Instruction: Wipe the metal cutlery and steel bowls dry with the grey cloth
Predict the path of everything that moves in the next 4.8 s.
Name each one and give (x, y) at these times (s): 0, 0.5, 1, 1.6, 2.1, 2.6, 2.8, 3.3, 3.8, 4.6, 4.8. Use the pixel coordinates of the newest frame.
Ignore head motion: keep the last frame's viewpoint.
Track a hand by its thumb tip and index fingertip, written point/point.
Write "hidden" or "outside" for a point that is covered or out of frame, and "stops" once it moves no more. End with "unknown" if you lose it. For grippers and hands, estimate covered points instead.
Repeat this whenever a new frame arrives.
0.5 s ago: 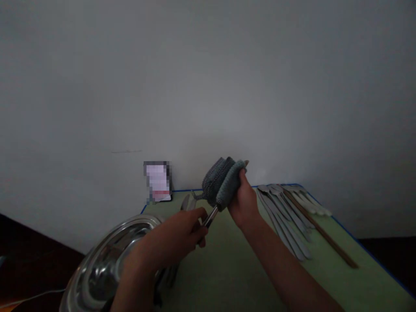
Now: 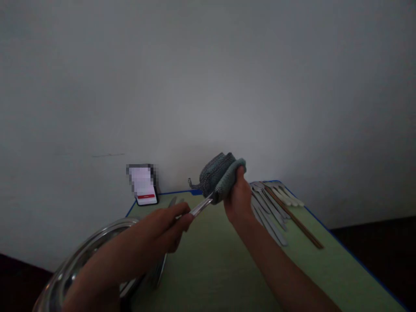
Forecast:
grey cloth: (220, 176) (224, 174) (223, 180) (236, 176) (216, 188) (235, 179) (242, 176) (204, 189) (227, 177) (229, 179) (231, 177)
steel table knife: (209, 199) (212, 199) (218, 209) (223, 208) (218, 217) (219, 208) (224, 205) (209, 201) (221, 203) stops
left hand: (194, 219)/(190, 230) (200, 219)/(196, 229) (209, 240)/(207, 242) (208, 246)/(211, 236) (214, 256)/(223, 247) (216, 244)/(201, 267) (215, 246)/(196, 264) (226, 219)/(208, 241) (229, 234)/(204, 257) (231, 234)/(210, 260) (231, 236)/(209, 263)
right hand: (240, 166)/(227, 165) (244, 165)/(232, 163) (242, 167)/(229, 167) (253, 163)/(239, 160) (233, 173)/(221, 173) unknown

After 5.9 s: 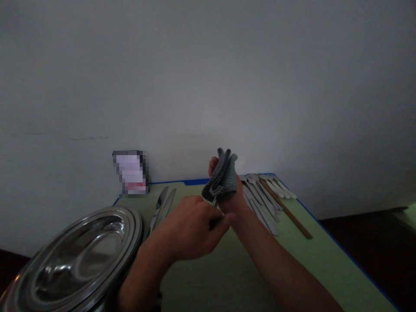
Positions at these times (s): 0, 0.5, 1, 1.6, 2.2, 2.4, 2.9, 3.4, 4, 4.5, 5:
grey cloth: (227, 175) (218, 173) (246, 163) (214, 170) (205, 165) (224, 163) (214, 167) (205, 175) (220, 169) (214, 172) (218, 171)
steel table knife: (215, 198) (216, 194) (227, 184) (216, 177) (206, 171) (216, 186) (205, 189) (207, 193) (211, 195) (207, 197) (210, 196)
left hand: (234, 218)/(212, 239) (231, 217)/(209, 239) (209, 216)/(206, 204) (211, 199)/(204, 213) (205, 195)/(199, 214) (204, 213)/(193, 233) (199, 210)/(188, 222) (205, 214)/(198, 224) (205, 220)/(195, 232) stops

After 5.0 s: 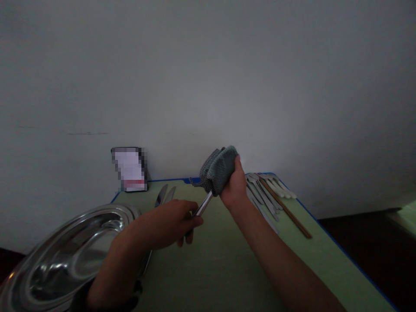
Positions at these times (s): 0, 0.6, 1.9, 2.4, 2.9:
grey cloth: (219, 169) (203, 178) (218, 175) (221, 204) (222, 199)
steel table knife: (211, 194) (207, 183) (213, 188) (216, 227) (213, 226)
left hand: (204, 219)/(195, 232) (200, 207)/(191, 222) (208, 210)/(208, 216) (216, 237)/(218, 254) (213, 237)/(213, 249)
right hand: (237, 155)/(224, 152) (220, 164)/(206, 167) (228, 156)/(222, 161) (220, 182)/(220, 194) (225, 178)/(223, 189)

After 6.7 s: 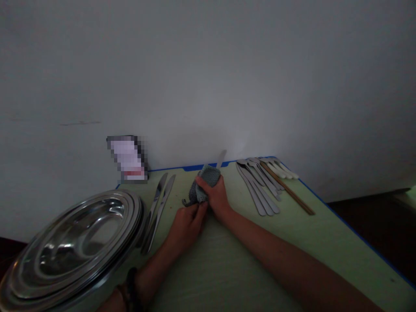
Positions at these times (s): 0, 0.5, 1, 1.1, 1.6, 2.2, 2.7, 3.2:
grey cloth: (203, 184) (204, 184) (204, 185) (204, 185) (202, 185) (202, 186) (211, 183) (234, 164)
steel table knife: (208, 186) (208, 186) (207, 187) (207, 187) (205, 188) (204, 188) (212, 199) (226, 198)
left hand: (208, 202)/(206, 223) (208, 203)/(205, 221) (210, 205)/(205, 222) (209, 204)/(207, 217) (210, 204)/(209, 212) (210, 205)/(209, 214) (213, 216)/(207, 228) (221, 226)/(212, 239)
right hand: (199, 177)/(209, 175) (203, 174)/(207, 174) (208, 171)/(204, 175) (208, 171)/(202, 175) (205, 172)/(200, 178) (205, 171)/(200, 178) (219, 165)/(212, 173) (246, 147)/(237, 152)

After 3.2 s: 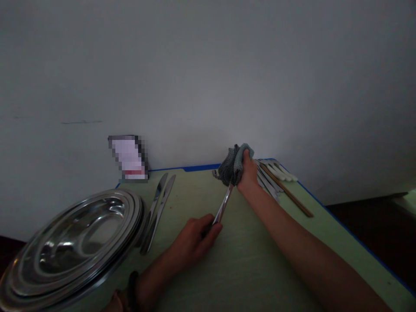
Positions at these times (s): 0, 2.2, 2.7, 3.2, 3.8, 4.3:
grey cloth: (234, 165) (210, 179) (231, 164) (218, 172) (200, 189) (238, 157)
steel table knife: (226, 198) (215, 198) (226, 201) (217, 199) (201, 191) (227, 193)
left hand: (221, 226)/(212, 239) (221, 228)/(217, 239) (223, 234)/(218, 245) (219, 225)/(215, 237) (213, 215)/(211, 226) (222, 228)/(215, 242)
right hand: (246, 148)/(237, 153) (219, 161)/(213, 172) (241, 147)/(233, 155) (223, 158)/(217, 169) (205, 170)/(202, 178) (249, 142)/(241, 148)

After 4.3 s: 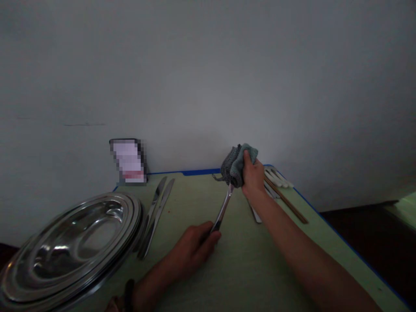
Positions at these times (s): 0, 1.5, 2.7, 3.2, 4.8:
grey cloth: (237, 164) (221, 177) (243, 165) (206, 192) (211, 194)
steel table knife: (227, 198) (200, 189) (234, 205) (214, 201) (199, 168)
left hand: (221, 234)/(214, 247) (203, 210)/(203, 224) (225, 241)/(219, 254) (216, 221)/(214, 234) (199, 206)/(201, 219)
right hand: (248, 150)/(241, 155) (229, 176)/(222, 171) (247, 162)/(245, 165) (213, 189)/(209, 191) (216, 186)/(213, 184)

